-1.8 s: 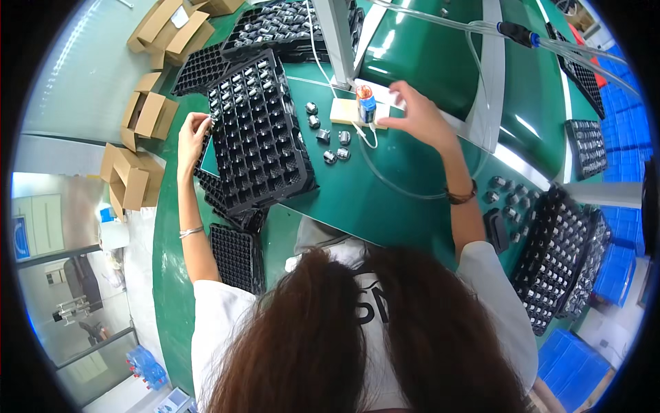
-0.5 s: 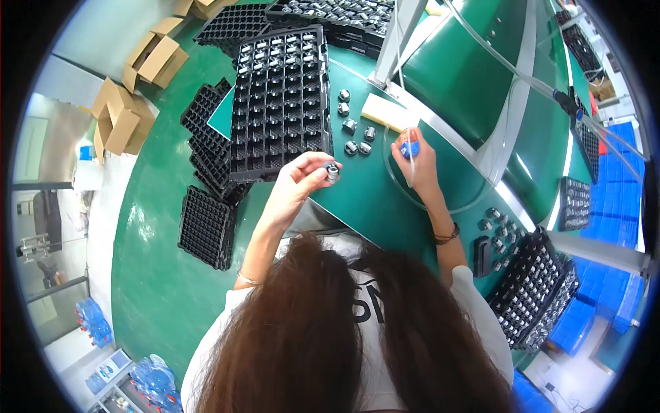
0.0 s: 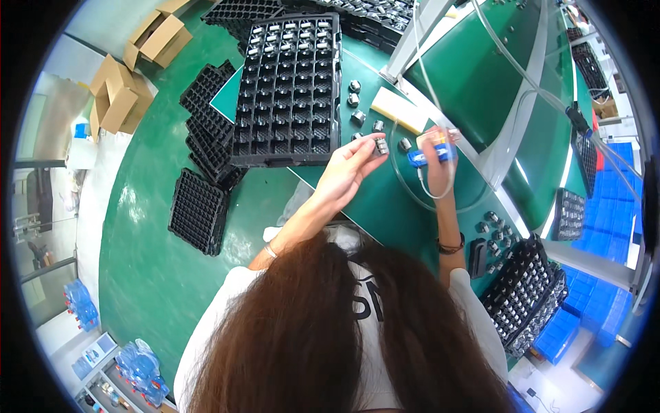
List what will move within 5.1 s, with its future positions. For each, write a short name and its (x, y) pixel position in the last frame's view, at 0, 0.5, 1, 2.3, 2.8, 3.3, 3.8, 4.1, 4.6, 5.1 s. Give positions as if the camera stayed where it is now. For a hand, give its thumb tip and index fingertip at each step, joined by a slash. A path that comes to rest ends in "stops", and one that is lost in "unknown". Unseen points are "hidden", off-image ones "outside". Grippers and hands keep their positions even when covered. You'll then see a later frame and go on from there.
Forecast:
blue and orange pneumatic gripper tool: (433, 150) (417, 153) (425, 110) (414, 107) (413, 106) (419, 104) (484, 91) (456, 108) (426, 131) (420, 104)
small black and silver component: (382, 147) (397, 147) hidden hidden hidden hidden hidden (501, 74) stops
small black and silver component: hidden hidden hidden hidden (305, 45) (353, 88) (403, 123) (398, 117) (405, 124) hidden
left hand: (371, 143)/(384, 137) (390, 147)/(395, 143) (345, 103)/(350, 93) (284, 48)/(288, 41) (303, 50)/(301, 42) (338, 101)/(346, 91) (384, 130)/(393, 127) (386, 125)/(388, 118) (398, 131)/(400, 121) (356, 85)/(356, 69)
right hand: (424, 143)/(427, 135) (411, 150)/(411, 134) (410, 107)/(416, 108) (394, 114)/(424, 98) (392, 119)/(422, 102) (407, 100)/(423, 97) (478, 86)/(485, 86) (460, 95)/(452, 95) (430, 118)/(422, 113) (411, 100)/(416, 102)

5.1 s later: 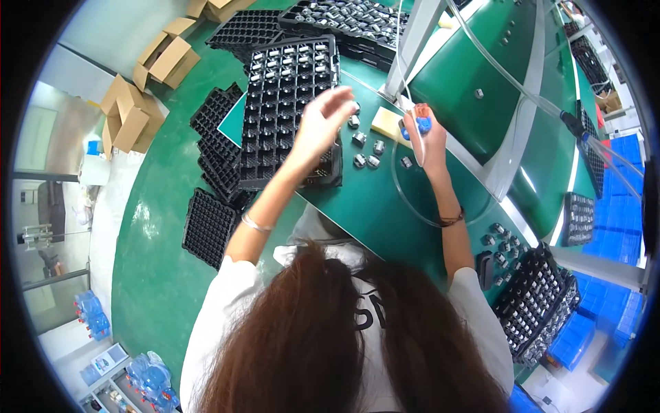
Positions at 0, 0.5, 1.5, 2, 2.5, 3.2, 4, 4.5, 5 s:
blue and orange pneumatic gripper tool: (419, 121) (409, 121) (481, 95) (446, 134) (418, 153) (414, 120) stops
small black and silver component: hidden (318, 66) (407, 148) (408, 137) (403, 149) hidden hidden hidden hidden
small black and silver component: hidden hidden hidden hidden hidden (290, 67) (292, 88) (330, 160) (361, 169)
left hand: (353, 108)/(352, 91) (319, 66)/(318, 63) (379, 149)/(391, 144) (394, 143)/(398, 135) (393, 151)/(396, 144) (295, 69)/(293, 59) (285, 81)/(290, 84) (321, 152)/(334, 146) (355, 166)/(363, 158)
right hand: (409, 118)/(414, 119) (410, 148)/(432, 129) (469, 90)/(478, 89) (446, 120)/(439, 117) (415, 144)/(409, 138) (397, 124)/(414, 115) (416, 150)/(431, 132) (393, 129)/(408, 113) (397, 123)/(409, 112)

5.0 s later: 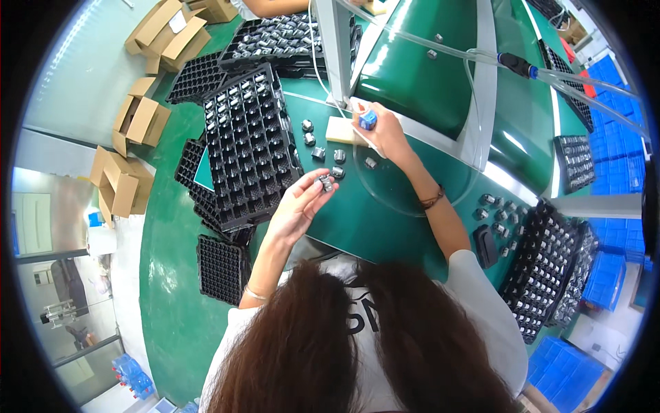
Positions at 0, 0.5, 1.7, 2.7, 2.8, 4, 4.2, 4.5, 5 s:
blue and orange pneumatic gripper tool: (367, 119) (439, 72) (369, 157) (364, 120) (364, 120) (400, 86) (439, 72) (437, 84) (376, 154)
small black and silver component: (326, 183) (333, 175) (335, 165) hidden hidden hidden hidden hidden (407, 74)
small black and silver component: hidden hidden hidden (225, 103) (227, 101) (325, 182) (346, 172) (354, 157) (357, 156)
left hand: (318, 182)/(327, 171) (329, 178)/(338, 169) (343, 165)/(347, 154) (226, 110)/(226, 99) (227, 109)/(228, 98) (315, 178)/(333, 174) (338, 169)/(351, 165) (343, 156)/(354, 150) (352, 159)/(358, 152)
right hand: (355, 126)/(365, 111) (426, 70)/(436, 71) (361, 151)/(354, 149) (388, 139)/(397, 117) (390, 137)/(399, 117) (386, 86)/(398, 81) (426, 71)/(437, 70) (429, 78)/(437, 77) (370, 150)/(366, 142)

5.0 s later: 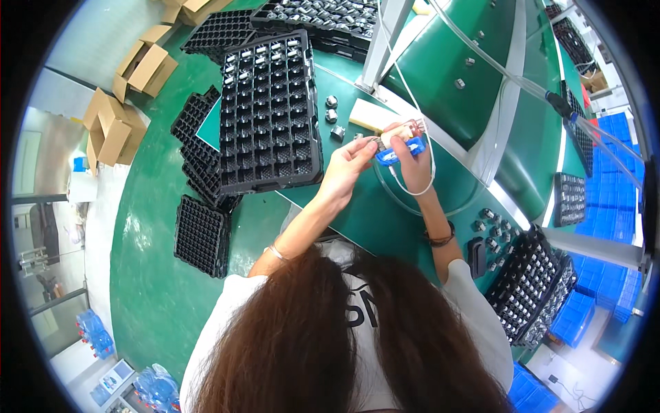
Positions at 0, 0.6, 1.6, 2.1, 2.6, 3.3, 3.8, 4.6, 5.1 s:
blue and orange pneumatic gripper tool: (400, 146) (407, 126) (392, 115) (391, 112) (382, 114) (382, 114) (382, 114) (470, 84) (477, 83)
small black and silver component: (378, 144) (383, 129) hidden hidden hidden hidden hidden hidden hidden
small black and silver component: hidden hidden (228, 78) (241, 70) (174, 113) (204, 126) (231, 139) (326, 160) (362, 150)
left hand: (372, 145)/(378, 139) (366, 138)/(366, 130) (233, 82)/(231, 74) (243, 70)/(240, 70) (170, 86)/(175, 97) (48, 253)/(39, 140) (217, 139)/(244, 97) (315, 152)/(330, 148) (354, 148)/(362, 139)
right hand: (394, 140)/(391, 131) (396, 124)/(394, 119) (371, 119)/(396, 101) (374, 113)/(390, 101) (461, 134)/(490, 116) unknown

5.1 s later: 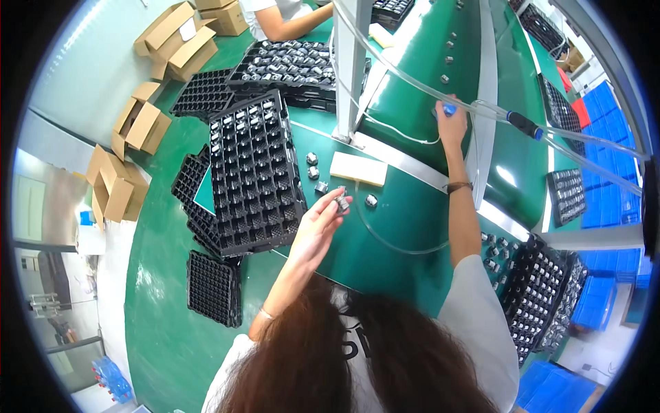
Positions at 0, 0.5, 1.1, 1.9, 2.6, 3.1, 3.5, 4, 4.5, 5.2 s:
blue and orange pneumatic gripper tool: (449, 107) (375, 192) (377, 174) (367, 159) (367, 159) (366, 161) (423, 124) (443, 112) (379, 187) (371, 196)
small black and silver component: (342, 203) (354, 196) hidden hidden hidden hidden hidden hidden (434, 106) (434, 106)
small black and silver component: hidden hidden hidden (212, 151) (207, 149) (262, 202) (325, 216) (329, 206) (333, 203) (336, 210)
left hand: (334, 203)/(342, 192) (347, 199)/(352, 189) (314, 196)/(309, 177) (215, 155)/(212, 150) (211, 142)/(210, 138) (254, 190)/(248, 194) (319, 217)/(319, 205) (325, 207)/(335, 196) (338, 197)/(349, 187) (352, 203)/(353, 190)
right hand: (440, 104)/(451, 100) (372, 184)/(367, 178) (363, 173)/(363, 168) (384, 185)/(398, 162) (391, 188)/(400, 172) (349, 176)/(370, 148) (409, 123)/(416, 118) (432, 111)/(443, 105) (380, 176)/(375, 170) (364, 192)/(360, 184)

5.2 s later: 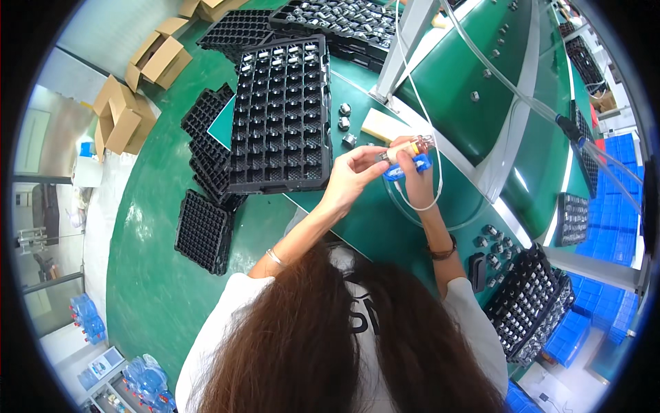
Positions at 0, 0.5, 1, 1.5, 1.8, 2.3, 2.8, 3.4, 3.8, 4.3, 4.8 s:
blue and orange pneumatic gripper tool: (407, 159) (410, 121) (404, 123) (404, 123) (404, 120) (478, 105) (414, 153) (407, 159) (416, 131) (409, 124) (406, 127)
small black and silver component: (385, 157) hidden hidden hidden hidden hidden (480, 99) stops
small black and silver component: hidden hidden (293, 52) (296, 60) (344, 144) (369, 160) (388, 150) (385, 158) (395, 132) hidden hidden
left hand: (386, 161)/(387, 149) (310, 106)/(318, 102) (295, 54)/(295, 49) (292, 52)/(296, 56) (337, 135)/(347, 130) (362, 156)/(373, 151) (379, 153)/(383, 142) (378, 165)/(381, 151) (368, 141)/(368, 123) (290, 65)/(292, 53) (295, 48)/(294, 44)
right hand: (400, 153)/(397, 145) (396, 119)/(405, 119) (402, 147)/(425, 123) (407, 153)/(425, 133) (390, 122)/(405, 110) (468, 100)/(477, 101) (416, 141)/(408, 138) (405, 150)/(395, 145) (410, 126)/(408, 125) (390, 137)/(412, 116) (422, 146)/(436, 127)

